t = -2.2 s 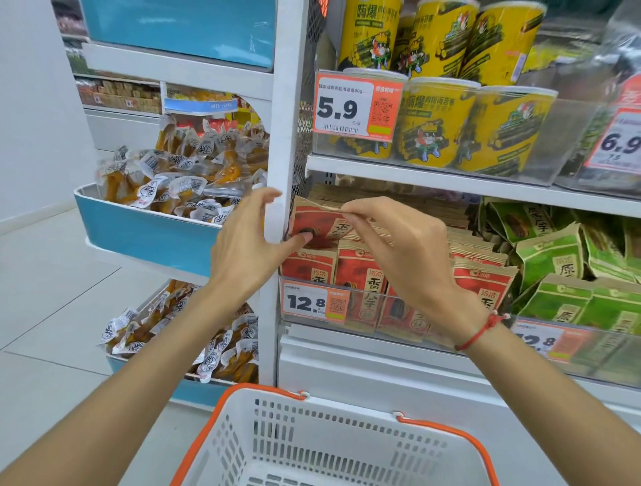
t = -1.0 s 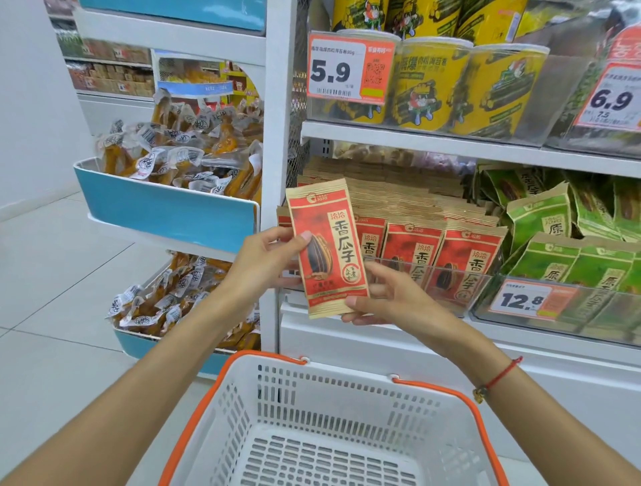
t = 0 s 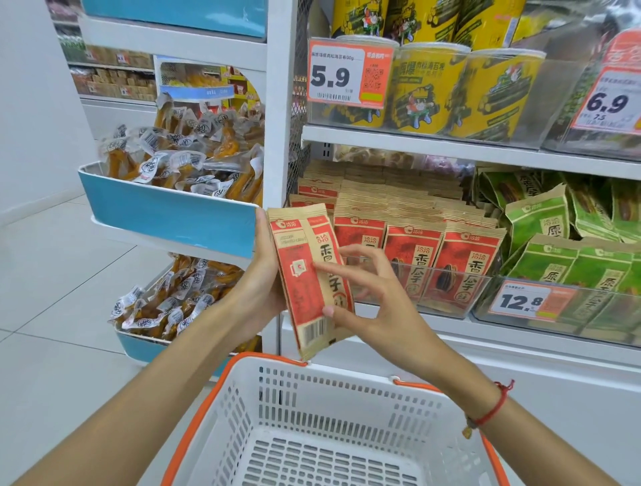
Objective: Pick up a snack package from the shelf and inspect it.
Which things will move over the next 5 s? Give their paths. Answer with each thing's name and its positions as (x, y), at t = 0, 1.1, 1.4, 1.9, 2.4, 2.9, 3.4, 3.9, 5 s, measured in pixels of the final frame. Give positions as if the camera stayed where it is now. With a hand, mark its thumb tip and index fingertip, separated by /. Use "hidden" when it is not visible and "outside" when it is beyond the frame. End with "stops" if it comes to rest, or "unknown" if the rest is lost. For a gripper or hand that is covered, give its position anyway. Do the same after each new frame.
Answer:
red sunflower seed packet: (311, 279) (371, 203) (374, 141) (327, 166) (306, 193) (309, 198) (313, 194) stops
clear plastic bin of red seed packets: (391, 267) (391, 267) (391, 267) (391, 267) (391, 267) (391, 267) (381, 263) (382, 262) (384, 279)
left hand: (265, 207)/(326, 229) (278, 166)/(293, 168) (300, 194)/(307, 194) (296, 205)/(298, 216) (297, 198)/(300, 204) (290, 185)/(284, 197) (312, 279)/(311, 256) (313, 274)/(314, 252) (323, 230)/(316, 218)
right hand: (322, 305)/(315, 258) (387, 206)/(380, 207) (391, 158)/(394, 150) (341, 172)/(335, 162) (307, 195)/(311, 190) (311, 183)/(314, 188) (368, 282)/(377, 262) (359, 276)/(371, 261) (357, 226)/(360, 227)

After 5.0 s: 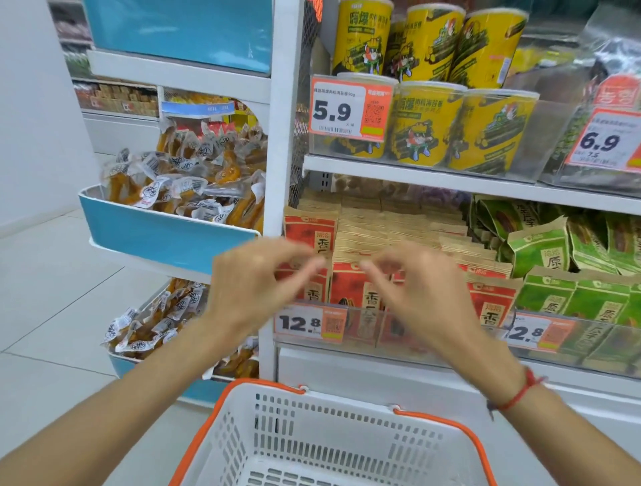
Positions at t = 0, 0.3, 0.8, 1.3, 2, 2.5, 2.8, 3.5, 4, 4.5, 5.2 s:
red sunflower seed packet: hidden hidden hidden hidden (310, 219) (316, 221) (336, 185) (325, 272) (305, 241) (321, 272) (331, 255)
left hand: (325, 264)/(318, 251) (301, 212)/(303, 213) (302, 211)/(300, 211) (301, 239)/(300, 240) (289, 230)/(284, 249) (318, 209)/(323, 185) (331, 185)/(335, 160) (304, 252)/(313, 255) (276, 197)/(304, 219) (279, 225)/(330, 237) (304, 212)/(347, 229)
right hand: (358, 260)/(361, 259) (316, 217)/(314, 213) (312, 218)/(308, 220) (316, 250)/(319, 248) (319, 196)/(318, 200) (349, 193)/(344, 187) (353, 188)/(364, 152) (369, 338)/(349, 272) (330, 309)/(322, 244) (339, 310)/(354, 222) (318, 293)/(337, 236)

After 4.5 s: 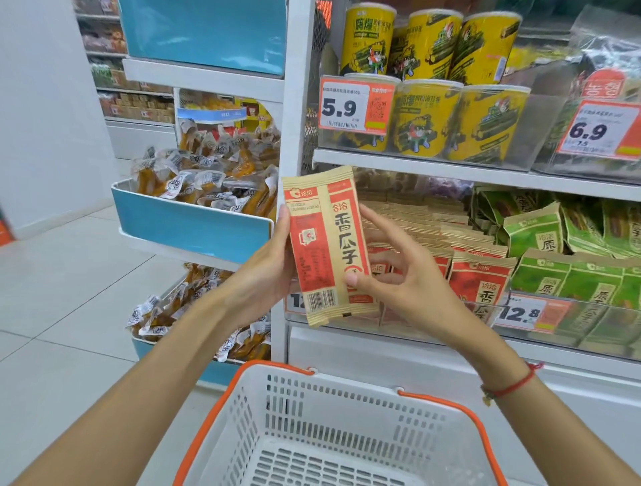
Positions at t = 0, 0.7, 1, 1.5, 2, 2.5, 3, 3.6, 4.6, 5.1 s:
red sunflower seed packet: (329, 246) (337, 229) (358, 226) (331, 145) (321, 186) (321, 220) hidden hidden hidden hidden
left hand: (291, 204)/(336, 215) (313, 191)/(351, 207) (343, 230)/(351, 200) (323, 156)/(311, 135) (316, 194)/(305, 178) (313, 194)/(316, 191) (315, 210)/(318, 206) (316, 212)/(307, 218) (310, 207)/(312, 204) (309, 194)/(298, 188)
right hand: (343, 277)/(358, 201) (325, 259)/(342, 214) (339, 245)/(343, 217) (346, 159)/(343, 136) (332, 190)/(329, 177) (324, 217)/(325, 214) (325, 226)/(326, 215) (332, 213)/(329, 207) (330, 205)/(330, 203) (334, 189)/(329, 188)

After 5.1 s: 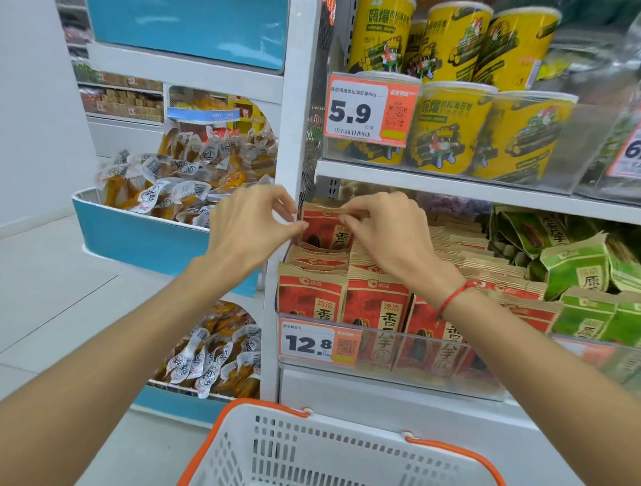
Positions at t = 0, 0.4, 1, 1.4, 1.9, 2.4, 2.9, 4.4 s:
red sunflower seed packet: (325, 229) (339, 217) (428, 228) (390, 311) (372, 312) (384, 249) (401, 296) (343, 180)
left hand: (311, 215)/(297, 207) (324, 204)/(328, 190) (408, 199)/(425, 173) (370, 259)/(373, 246) (345, 256)/(352, 253) (358, 240)/(378, 237) (369, 267)/(392, 248) (321, 189)/(320, 170)
right hand: (341, 210)/(335, 208) (349, 206)/(353, 165) (441, 229)/(437, 200) (404, 260)/(387, 273) (416, 374)/(384, 291) (383, 322)/(393, 234) (432, 263)/(436, 243) (357, 201)/(349, 175)

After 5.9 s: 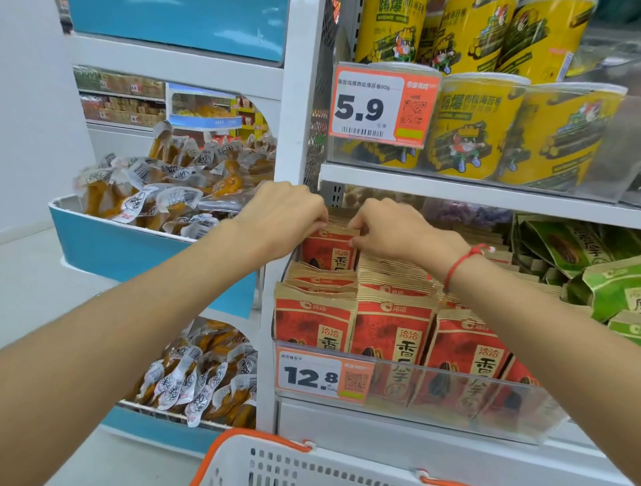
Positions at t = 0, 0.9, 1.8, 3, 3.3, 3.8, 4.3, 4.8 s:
red sunflower seed packet: hidden hidden (329, 235) (341, 256) (397, 211) (396, 250) (356, 320) (356, 289)
left hand: (331, 216)/(326, 213) (314, 232)/(324, 237) (318, 248)/(324, 236) (347, 246)/(353, 224) (380, 198)/(383, 173) (367, 213)/(376, 186) (327, 262)/(335, 262) (319, 256)/(283, 225)
right hand: (346, 239)/(347, 242) (341, 245)/(339, 237) (338, 230)/(340, 226) (383, 240)/(374, 222) (413, 244)/(443, 169) (426, 231)/(408, 222) (387, 375)/(366, 303) (390, 363)/(383, 286)

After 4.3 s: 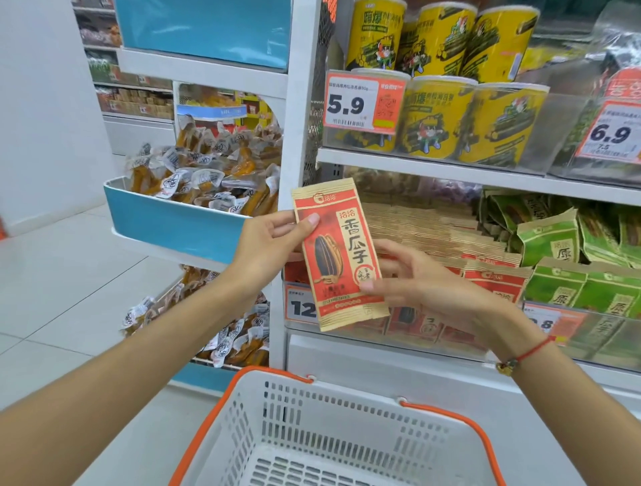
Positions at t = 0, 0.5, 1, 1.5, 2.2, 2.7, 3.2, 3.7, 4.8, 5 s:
red sunflower seed packet: (340, 255) (339, 233) (338, 234) (338, 240) (326, 248) (350, 198) (332, 171) (327, 183) (331, 216) hidden
left hand: (319, 215)/(325, 215) (314, 210)/(289, 192) (306, 194)/(350, 208) (300, 204)/(352, 215) (351, 190)/(364, 192) (336, 172)/(338, 126) (316, 161)/(309, 141) (313, 168)/(311, 152) (325, 188)/(322, 194) (317, 195)/(318, 201)
right hand: (358, 286)/(348, 246) (361, 280)/(358, 232) (331, 262)/(333, 225) (374, 249)/(371, 204) (330, 280)/(338, 210) (344, 203)/(334, 183) (339, 178)/(340, 168) (329, 186)/(337, 184) (336, 206)/(338, 206) (339, 208)/(338, 210)

